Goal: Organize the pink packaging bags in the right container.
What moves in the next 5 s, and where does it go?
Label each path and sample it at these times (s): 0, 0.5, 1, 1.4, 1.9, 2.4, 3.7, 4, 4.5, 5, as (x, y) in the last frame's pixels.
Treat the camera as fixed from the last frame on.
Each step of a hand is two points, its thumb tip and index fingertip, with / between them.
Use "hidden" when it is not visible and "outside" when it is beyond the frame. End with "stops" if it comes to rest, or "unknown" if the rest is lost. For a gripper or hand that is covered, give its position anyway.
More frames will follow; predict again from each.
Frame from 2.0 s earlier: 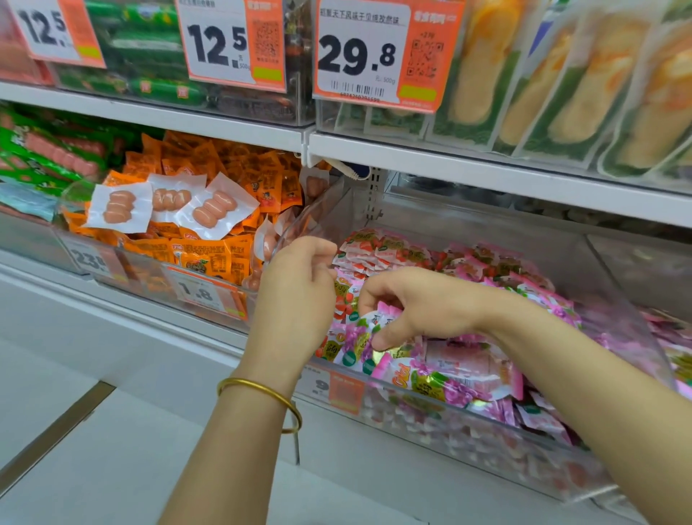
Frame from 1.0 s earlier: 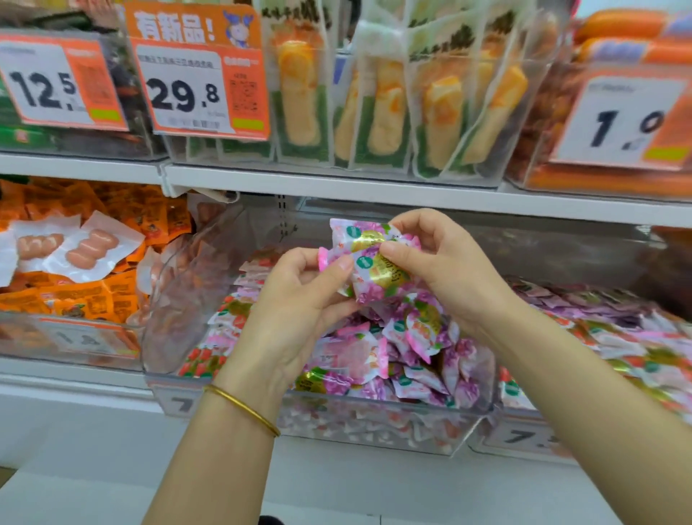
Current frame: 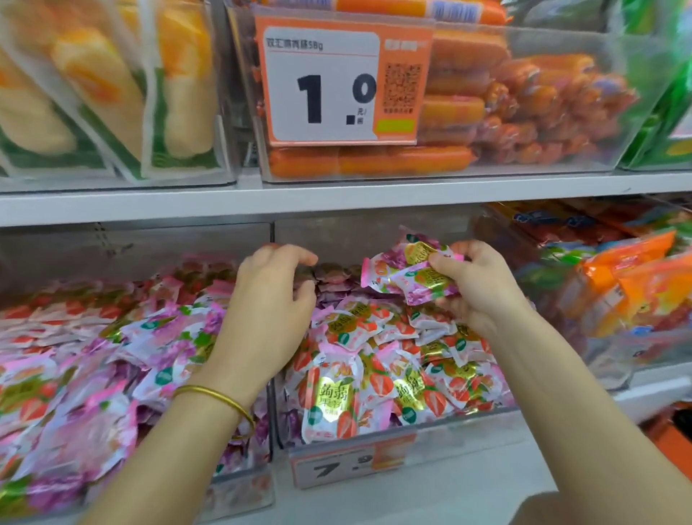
pink grape jelly pouches: (413, 271) (421, 260) (398, 268) (406, 276) (414, 261) (369, 273) (368, 268) (368, 268) hidden hidden
pink strawberry jelly pouch: (346, 326) (346, 326) (346, 326) (346, 326) (346, 326) (346, 326) (346, 326) (346, 326) (351, 318) (314, 304)
left hand: (303, 279)/(313, 254) (320, 286)/(330, 268) (316, 285)/(330, 271) (316, 286)/(330, 272) (315, 286)/(329, 272) (315, 285)/(329, 271) (315, 285)/(329, 272) (312, 283)/(330, 270) (290, 289)/(310, 274) (248, 295)/(266, 276)
right hand: (428, 253)/(438, 250) (441, 250)/(451, 250) (413, 256)/(421, 252) (416, 260)/(422, 254) (422, 253)/(432, 249) (375, 260)/(383, 248) (407, 263)/(396, 256) (405, 270)/(379, 267) (347, 339)/(364, 293) (316, 306)/(303, 297)

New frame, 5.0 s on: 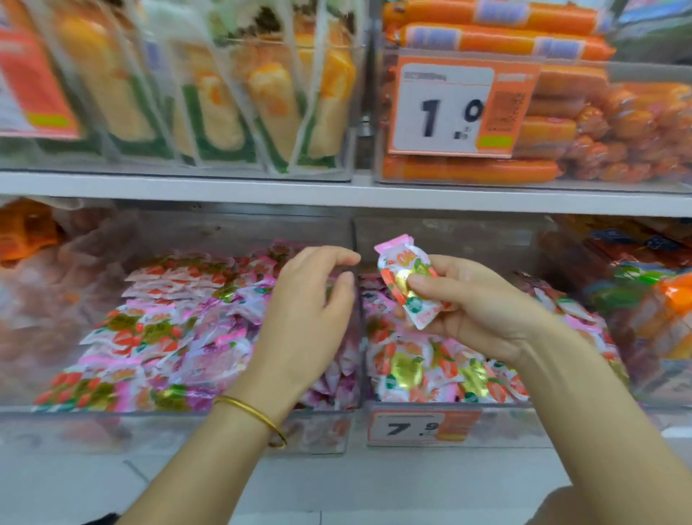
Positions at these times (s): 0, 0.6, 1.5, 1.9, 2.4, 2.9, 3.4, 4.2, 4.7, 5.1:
pink strawberry jelly pouch: (408, 281) (126, 293) (121, 319) (114, 330) hidden hidden hidden hidden hidden hidden
pink grape jelly pouch: hidden (194, 392) (194, 392) (184, 394) (299, 298) (348, 289) (434, 323) (493, 263) hidden hidden
pink grape jelly pouch: hidden (229, 365) hidden hidden (236, 371) (266, 323) (387, 313) (477, 265) hidden hidden
left hand: (348, 271)/(360, 258) (31, 324)/(43, 296) (96, 349)/(125, 330) (72, 313)/(100, 287) (225, 395)/(227, 358) (280, 328)/(267, 309) (401, 330)/(406, 250) (442, 280)/(451, 263) (441, 262)/(456, 248) (278, 258)/(304, 247)
right hand: (405, 285)/(391, 278) (139, 284)/(140, 279) (149, 343)/(153, 323) (125, 406)/(165, 390) (279, 275)/(291, 292) (323, 293)/(310, 284) (430, 331)/(418, 312) (500, 244)/(504, 249) (505, 261)/(496, 260) (410, 278)/(385, 267)

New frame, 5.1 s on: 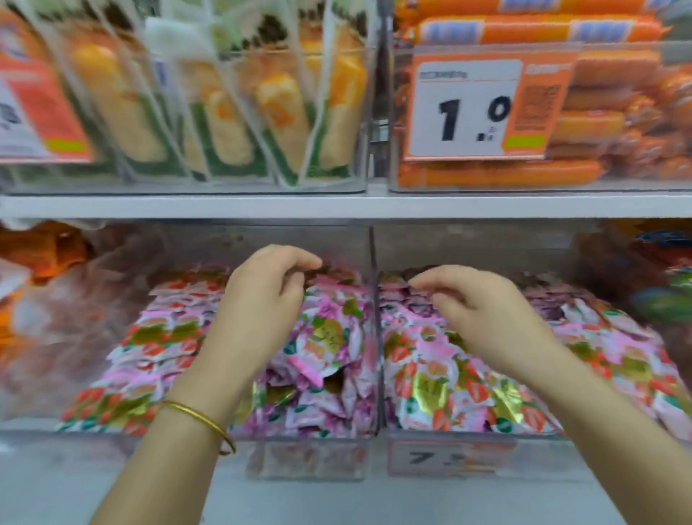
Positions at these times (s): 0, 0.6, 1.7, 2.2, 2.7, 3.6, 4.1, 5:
pink grape jelly pouches: hidden hidden (348, 294) (345, 259) (384, 294) (527, 261) (511, 279) hidden
left hand: (294, 273)/(320, 262) (311, 315)/(274, 297) (360, 294)/(354, 286) (330, 238)/(330, 222) (380, 279)/(377, 258) (458, 296)/(452, 271) (449, 298)/(452, 271) (315, 294)/(310, 278)
right hand: (434, 293)/(407, 281) (381, 283)/(357, 278) (385, 277)/(363, 268) (369, 242)/(370, 246) (385, 289)/(400, 284) (528, 257)/(540, 254) (543, 271)/(533, 271) (378, 278)/(356, 269)

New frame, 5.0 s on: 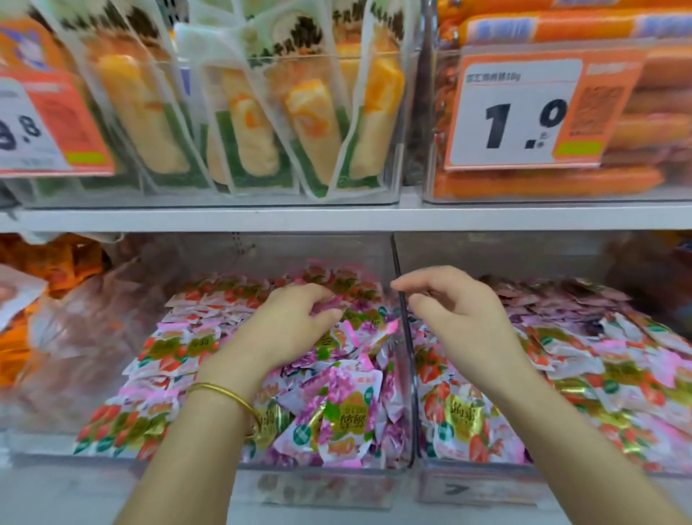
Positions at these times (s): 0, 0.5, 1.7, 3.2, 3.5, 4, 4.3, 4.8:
pink grape jelly pouch: (324, 341) (338, 327) (377, 304) (589, 253) (591, 260) (559, 288) (559, 288) hidden
pink grape jelly pouch: (368, 327) (372, 333) (429, 316) (592, 260) (595, 267) hidden hidden hidden
left hand: (341, 306)/(333, 288) (346, 322)/(337, 296) (377, 268)/(380, 260) (503, 313)/(502, 267) (501, 317)/(499, 271) (500, 315)/(498, 272) (500, 317)/(499, 274) (492, 308)/(494, 275)
right hand: (410, 291)/(387, 283) (386, 313)/(377, 312) (434, 290)/(430, 279) (584, 247)/(590, 255) (584, 255)/(596, 254) (594, 289)/(587, 288) (612, 298)/(608, 292) (579, 284)/(573, 275)

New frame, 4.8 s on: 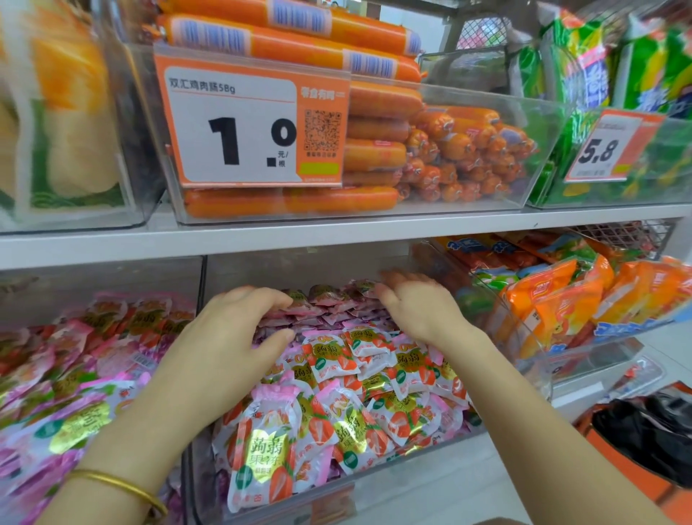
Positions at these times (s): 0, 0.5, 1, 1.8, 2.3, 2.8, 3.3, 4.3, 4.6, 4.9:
pink grape jelly pouch: hidden hidden (106, 404) (107, 366) (135, 352) (149, 331) (328, 286) hidden hidden hidden
pink grape jelly pouch: hidden hidden (151, 395) (164, 371) (172, 348) (201, 356) (345, 288) hidden hidden hidden
left hand: (293, 326)/(297, 290) (103, 323)/(124, 298) (129, 394)/(127, 374) (108, 329)/(119, 321) (128, 332)/(141, 317) (186, 322)/(174, 307) (209, 319)/(199, 290) (208, 315)/(201, 288) (202, 312)/(198, 287) (174, 301)/(184, 276)
right hand: (383, 286)/(382, 277) (275, 314)/(270, 296) (163, 378)/(144, 360) (175, 306)/(177, 318) (196, 312)/(203, 309) (177, 362)/(177, 333) (328, 286)/(335, 291) (259, 317)/(248, 311) (253, 296)/(252, 313) (218, 370)/(271, 392)

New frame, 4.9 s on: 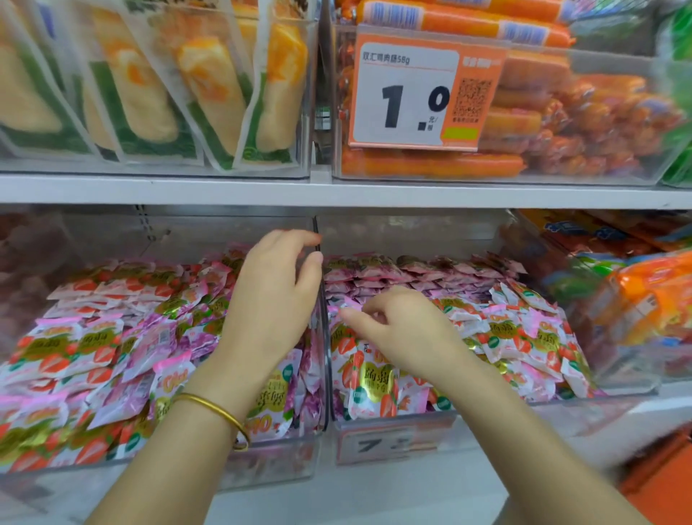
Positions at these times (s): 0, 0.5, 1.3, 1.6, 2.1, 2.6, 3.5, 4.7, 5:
pink strawberry jelly pouch: (348, 330) (360, 277) (59, 307) (9, 395) (3, 429) outside hidden hidden hidden
pink strawberry jelly pouch: hidden (373, 309) (104, 317) (65, 363) (46, 419) (21, 433) hidden hidden hidden
pink strawberry jelly pouch: (374, 381) (374, 381) hidden hidden hidden hidden (382, 378) outside outside
left hand: (315, 247)/(319, 228) (319, 264)/(325, 242) (59, 303)/(38, 307) (1, 401)/outside outside/(19, 404) outside/(3, 380) (331, 286)/(349, 272) outside outside
right hand: (337, 311)/(375, 338) (374, 273)/(376, 276) (102, 295)/(95, 274) (53, 329)/(57, 308) (39, 426)/(73, 384) (44, 369)/(24, 367) (370, 379)/(376, 336) outside (13, 384)/(38, 374)

